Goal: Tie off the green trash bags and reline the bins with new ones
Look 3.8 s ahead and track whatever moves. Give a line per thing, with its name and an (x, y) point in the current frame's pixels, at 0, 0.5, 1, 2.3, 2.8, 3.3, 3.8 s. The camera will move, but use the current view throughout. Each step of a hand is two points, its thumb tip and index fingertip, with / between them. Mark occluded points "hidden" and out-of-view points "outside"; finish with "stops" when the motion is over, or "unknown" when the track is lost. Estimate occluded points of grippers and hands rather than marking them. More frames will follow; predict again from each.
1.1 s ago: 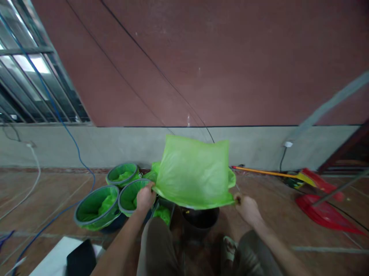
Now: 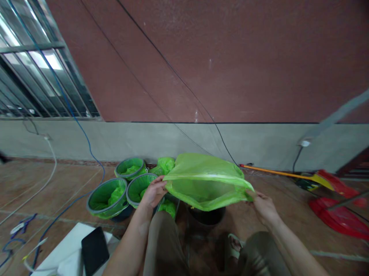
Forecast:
green trash bag: (206, 181) (214, 178) (210, 174) (198, 204) (172, 242) (166, 247) (180, 215)
left hand: (167, 184)/(166, 179) (176, 194)/(173, 190) (164, 181)/(162, 180) (166, 186)/(174, 189) (149, 225)/(150, 218) (129, 239)/(129, 233) (137, 209)/(131, 198)

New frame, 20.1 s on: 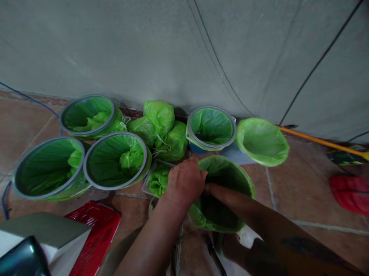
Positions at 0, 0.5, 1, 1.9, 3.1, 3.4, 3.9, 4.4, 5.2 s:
green trash bag: (222, 194) (220, 195) (215, 192) (209, 194) (209, 191) (210, 193) (211, 194) stops
dark brown bin: (219, 198) (219, 198) (217, 197) (211, 197) (210, 195) (212, 197) stops
left hand: (203, 172)/(195, 165) (198, 170)/(192, 164) (197, 152)/(194, 158) (202, 159)/(194, 147) (199, 168)/(193, 158) (207, 161)/(200, 149) (197, 164)/(195, 164) (202, 165)/(197, 152) (195, 166)/(193, 166)

